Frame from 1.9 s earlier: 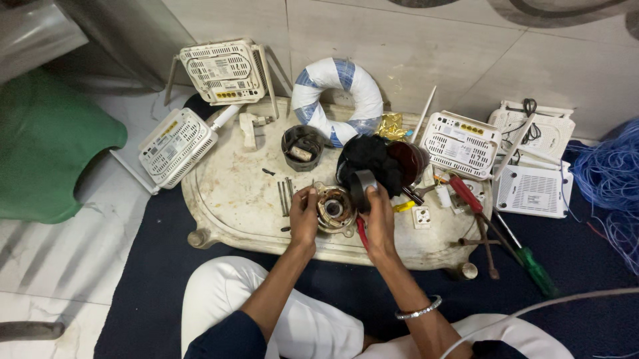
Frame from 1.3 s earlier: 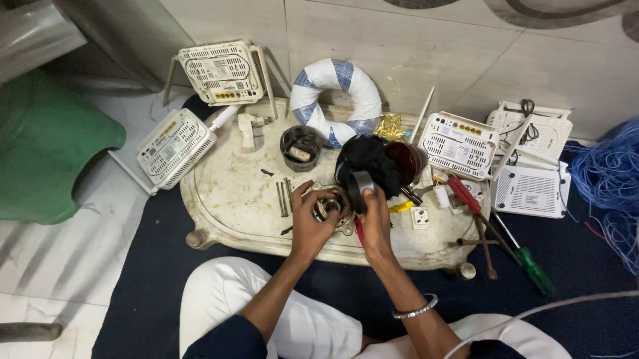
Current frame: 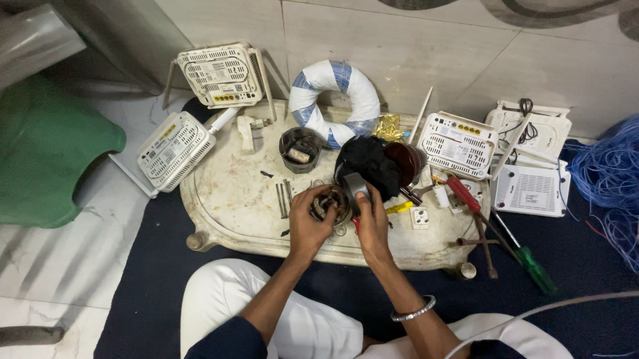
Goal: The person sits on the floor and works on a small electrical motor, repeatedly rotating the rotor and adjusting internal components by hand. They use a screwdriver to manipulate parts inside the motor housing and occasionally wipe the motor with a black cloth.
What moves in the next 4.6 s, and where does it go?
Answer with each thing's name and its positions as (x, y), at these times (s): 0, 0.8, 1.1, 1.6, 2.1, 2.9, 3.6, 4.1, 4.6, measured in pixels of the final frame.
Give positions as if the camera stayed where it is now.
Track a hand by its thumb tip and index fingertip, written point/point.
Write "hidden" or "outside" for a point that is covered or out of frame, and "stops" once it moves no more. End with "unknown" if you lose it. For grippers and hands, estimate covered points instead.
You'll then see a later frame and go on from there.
dark round motor end cover: (354, 191) (351, 192) (351, 194) (338, 206) (335, 207) (352, 201) (347, 205) (338, 209) (334, 209)
left hand: (333, 206)/(327, 187) (333, 201)/(332, 193) (336, 201)/(333, 194) (308, 191)/(308, 189) (295, 192)/(296, 191) (311, 198)/(320, 189) (315, 193)/(329, 201) (307, 189)/(326, 193) (303, 189)/(325, 190)
right hand: (362, 194)/(361, 181) (352, 197)/(356, 181) (351, 200)/(357, 183) (325, 221)/(347, 186) (324, 225)/(343, 186) (339, 213)/(356, 185) (330, 223)/(350, 181) (324, 231)/(342, 182) (322, 234)/(341, 181)

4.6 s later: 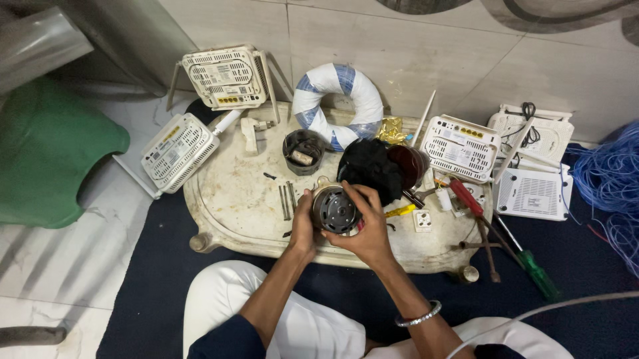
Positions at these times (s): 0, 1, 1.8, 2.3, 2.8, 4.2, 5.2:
left hand: (306, 191)/(327, 192) (299, 191)/(319, 184) (343, 215)/(320, 180) (330, 205)/(314, 178) (318, 199)/(310, 178) (346, 220)/(316, 180) (339, 211)/(319, 179)
right hand: (324, 236)/(344, 183) (325, 237)/(334, 187) (325, 235)/(345, 194) (352, 198)/(354, 187) (352, 199)/(347, 191) (359, 204)/(350, 188) (358, 195)/(350, 187)

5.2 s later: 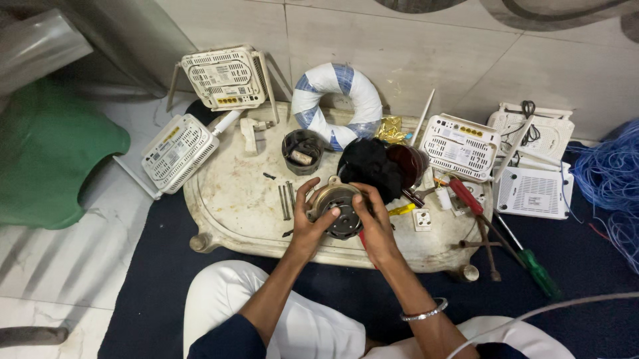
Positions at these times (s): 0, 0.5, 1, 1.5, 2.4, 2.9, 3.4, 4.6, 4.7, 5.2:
dark round motor end cover: (341, 216) (346, 209) (340, 209) (331, 208) (329, 208) stops
left hand: (338, 210)/(318, 178) (332, 213)/(333, 181) (322, 205)/(328, 179) (312, 196)/(323, 179) stops
right hand: (357, 195)/(349, 186) (370, 188)/(359, 182) (362, 189)/(351, 183) (350, 196)/(344, 184) stops

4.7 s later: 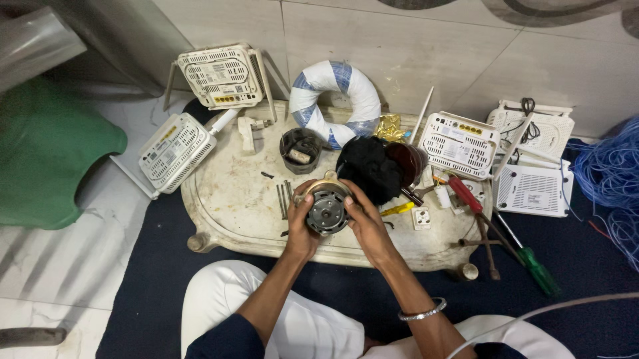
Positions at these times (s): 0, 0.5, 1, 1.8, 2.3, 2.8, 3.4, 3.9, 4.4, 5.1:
dark round motor end cover: (326, 212) (325, 212) (325, 212) (329, 208) (333, 210) (333, 211) (335, 208) (335, 198) (334, 196) (345, 199)
brass-coloured motor housing with windings: (326, 198) (326, 198) (325, 198) (330, 202) (333, 206) (334, 205) (345, 197) (329, 215) (330, 213) (338, 205)
left hand: (310, 197)/(317, 181) (308, 196)/(317, 180) (308, 195)/(316, 181) (312, 193)/(324, 181) (318, 195)/(322, 191) (323, 195)/(318, 190) (320, 192)/(322, 182) (298, 187)/(334, 199) (319, 196)/(338, 199) (332, 208)/(333, 192)
right hand: (348, 199)/(339, 183) (347, 198)/(338, 183) (347, 198)/(339, 183) (351, 194)/(342, 183) (351, 197)/(343, 190) (346, 198)/(344, 187) (336, 209)/(351, 179) (334, 232)/(334, 204) (336, 233)/(323, 216) (324, 225)/(323, 210)

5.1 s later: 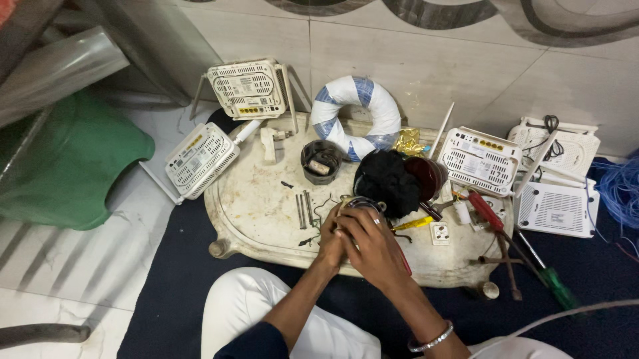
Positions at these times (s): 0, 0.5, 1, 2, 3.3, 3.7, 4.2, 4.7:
dark round motor end cover: (361, 210) (364, 215) (363, 220) (359, 218) (354, 225) (356, 215) (349, 215) (351, 218)
brass-coloured motor housing with windings: (354, 215) (362, 223) (359, 223) (357, 222) (347, 227) (351, 218) stops
bunch of long metal bolts: (305, 209) (305, 209) hidden hidden (345, 203) (378, 203) (392, 198) (385, 198)
left hand: (347, 219)/(349, 202) (338, 220)/(347, 214) (361, 218)/(344, 208) (358, 216)/(341, 205) (352, 222)/(345, 207) (353, 217)/(341, 201) (345, 217)/(338, 201) (348, 221)/(338, 199)
right hand: (341, 235)/(341, 220) (316, 219)/(312, 201) (294, 223)/(305, 201) (304, 220)/(307, 207) (346, 198)/(340, 195) (382, 205)/(380, 201) (383, 195)/(384, 187) (375, 196)/(376, 188)

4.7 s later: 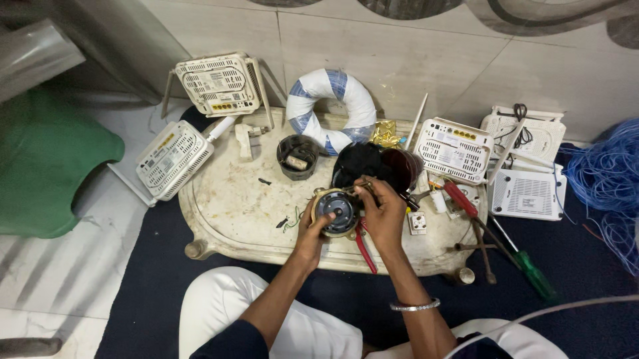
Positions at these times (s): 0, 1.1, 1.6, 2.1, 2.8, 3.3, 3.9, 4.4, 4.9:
brass-coloured motor housing with windings: (332, 212) (331, 212) (331, 212) (332, 212) (332, 212) (332, 212) (333, 212) (333, 213) (318, 205)
bunch of long metal bolts: (367, 190) (364, 192) (354, 194) (359, 194) (353, 204) (350, 199) (351, 199) (351, 199) (345, 195)
left hand: (332, 215)/(322, 194) (332, 215)/(321, 194) (331, 214)/(321, 194) (331, 213)/(322, 194) (330, 213)/(321, 193) (334, 213)/(321, 193) (333, 216)/(319, 195) (335, 215)/(322, 194) (339, 219)/(308, 189)
right hand: (358, 189)/(359, 180) (355, 190)/(356, 183) (345, 195)/(350, 184) (349, 189)/(351, 185) (347, 188)/(350, 184) (345, 187)/(350, 183) (347, 188)/(351, 183) (347, 188)/(352, 183) (353, 187)/(356, 181)

